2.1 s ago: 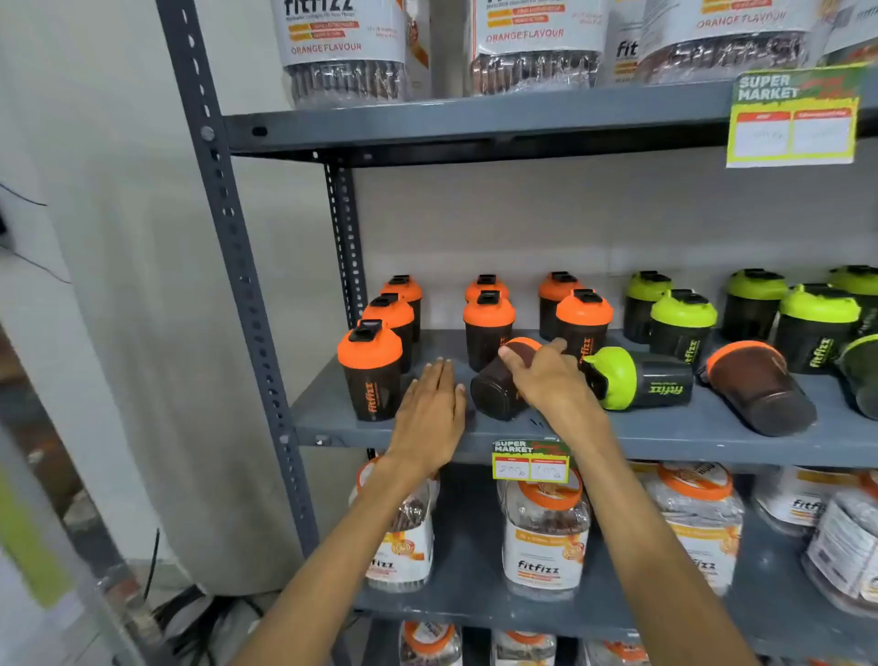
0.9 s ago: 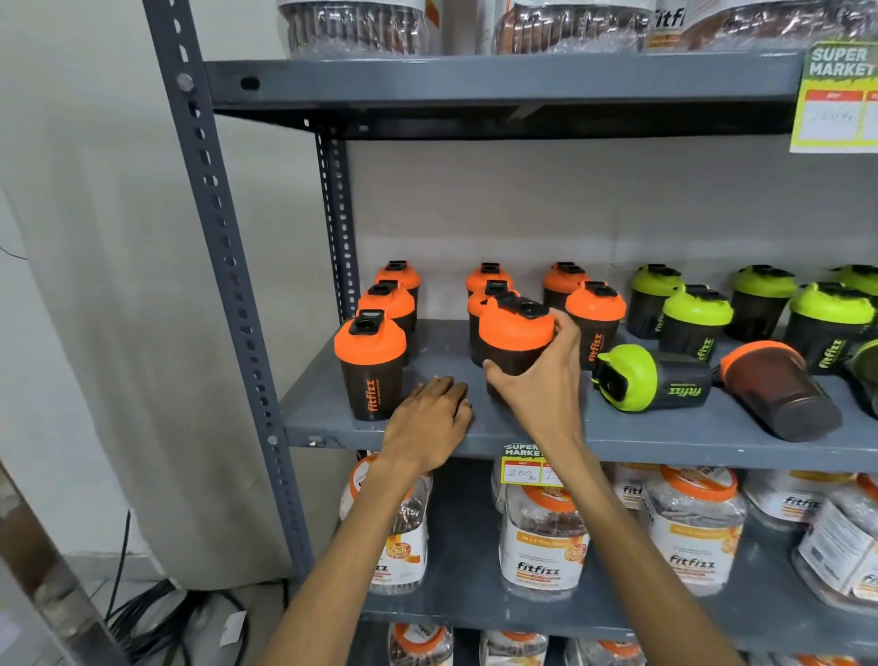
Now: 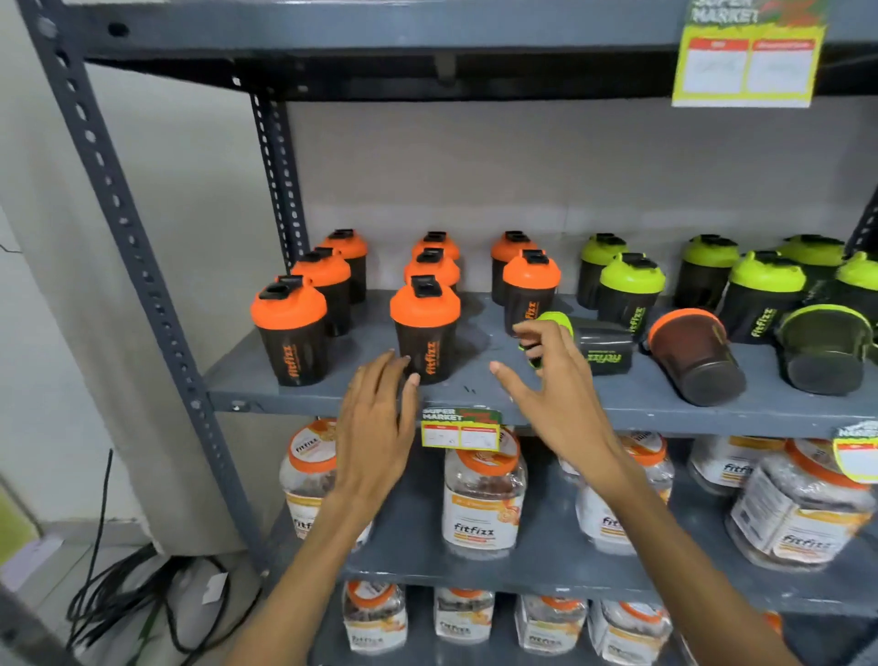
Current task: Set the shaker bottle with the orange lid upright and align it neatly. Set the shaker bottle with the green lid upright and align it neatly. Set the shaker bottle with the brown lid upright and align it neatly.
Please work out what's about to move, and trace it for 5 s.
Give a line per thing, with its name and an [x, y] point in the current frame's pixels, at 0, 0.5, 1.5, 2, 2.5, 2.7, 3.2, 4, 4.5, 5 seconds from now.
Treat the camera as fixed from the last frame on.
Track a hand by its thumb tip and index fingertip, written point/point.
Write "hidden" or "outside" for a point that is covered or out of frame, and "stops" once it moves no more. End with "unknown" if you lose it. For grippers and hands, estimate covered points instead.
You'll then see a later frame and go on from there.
black shaker bottle with green lid: [587, 345] [558, 345] [626, 318] [630, 325] stops
brownish shaker bottle with orange lid: [694, 356] [694, 356] [694, 356] [694, 356] [698, 356] [700, 361] [698, 372] [541, 319] [540, 326] [540, 326]
left hand: [407, 379]/[402, 364] [537, 371]/[521, 361] [535, 365]/[525, 356] [535, 371]/[519, 349] [532, 376]/[516, 349] [534, 376]/[517, 348] [528, 377]/[516, 351] [511, 381]/[496, 353] [533, 384]/[520, 371] [808, 390]/[778, 377]
right hand: [493, 365]/[514, 329] [568, 355]/[570, 284] [613, 314]/[650, 267] [651, 300]/[685, 271] [700, 306]/[695, 344] [690, 333]/[699, 353] [680, 376]/[702, 351] [510, 339]/[573, 306] [641, 408]/[647, 400] outside

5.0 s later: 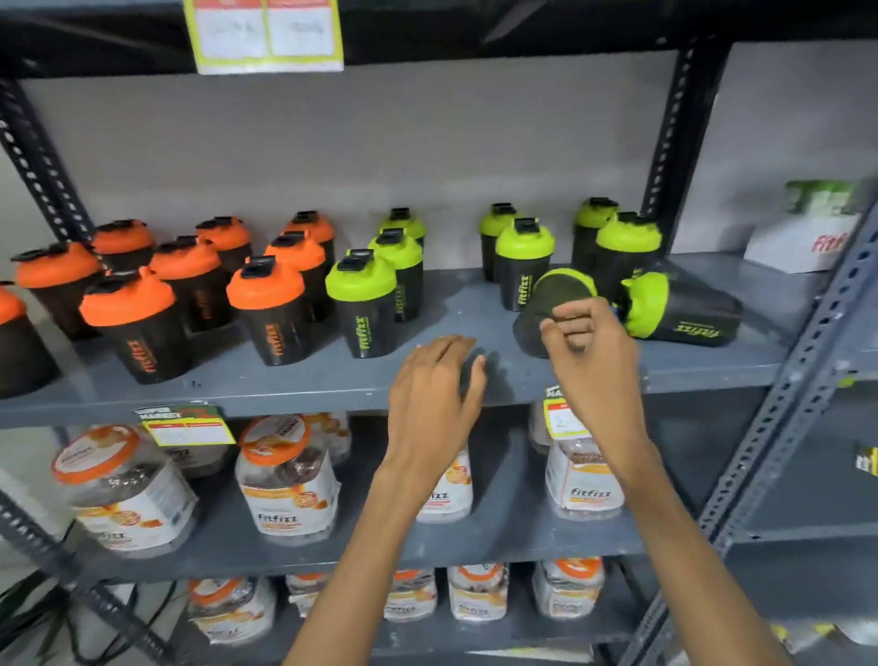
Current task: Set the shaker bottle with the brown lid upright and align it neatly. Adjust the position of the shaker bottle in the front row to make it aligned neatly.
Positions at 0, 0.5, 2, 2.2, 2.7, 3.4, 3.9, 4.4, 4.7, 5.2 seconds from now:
black shaker bottle with green lid: [680, 310] [680, 310] [680, 310] [680, 310] [661, 306] [650, 293] [660, 290] [648, 288] [662, 286] [669, 293]
left hand: [477, 358]/[470, 347] [484, 340]/[474, 336] [490, 338]/[473, 317] [491, 338]/[472, 316] [492, 337]/[474, 316] [490, 334]/[478, 323] [576, 320]/[498, 298] [575, 322]/[513, 301] [585, 320]/[528, 294] [595, 327]/[536, 300]
right hand: [544, 320]/[556, 315] [544, 279]/[599, 301] [544, 346]/[594, 288] [634, 334]/[644, 250] [652, 335]/[664, 264] [631, 310]/[672, 264] [624, 316]/[710, 274] [620, 320]/[689, 285] [633, 320]/[699, 283] [644, 328]/[710, 287]

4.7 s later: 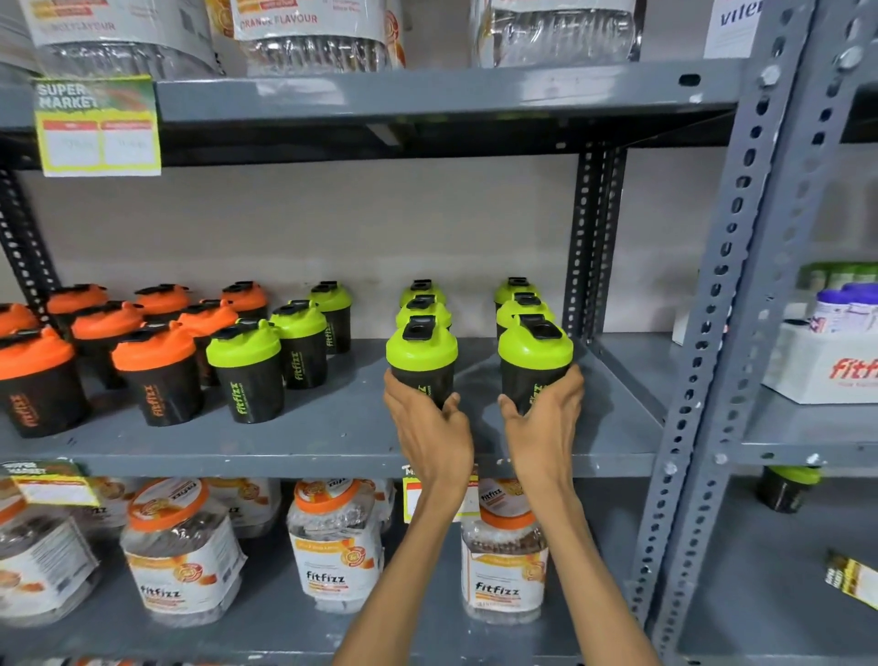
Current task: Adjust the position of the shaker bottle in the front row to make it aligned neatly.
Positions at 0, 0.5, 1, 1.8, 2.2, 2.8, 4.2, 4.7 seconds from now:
brownish shaker bottle with orange lid: [159, 373] [159, 373] [159, 373] [159, 373] [159, 373] [154, 366] [143, 385] [143, 385]
black shaker bottle with green lid: [421, 367] [424, 374] [425, 377] [459, 384] stops
black shaker bottle with green lid: [535, 365] [545, 372] [545, 375] [554, 380] [554, 380] [554, 380] [554, 380] hidden
left hand: [450, 396]/[394, 367] [458, 404]/[399, 374] [458, 406]/[398, 376] [242, 445]/[236, 424] [149, 399]/[85, 376] [165, 400]/[132, 374] [32, 429]/[12, 407] outside
right hand: [502, 398]/[567, 364] [512, 407]/[576, 369] [511, 411]/[578, 374] [301, 443]/[309, 428] [196, 406]/[270, 361] [219, 397]/[271, 371] [182, 436]/[235, 403] outside

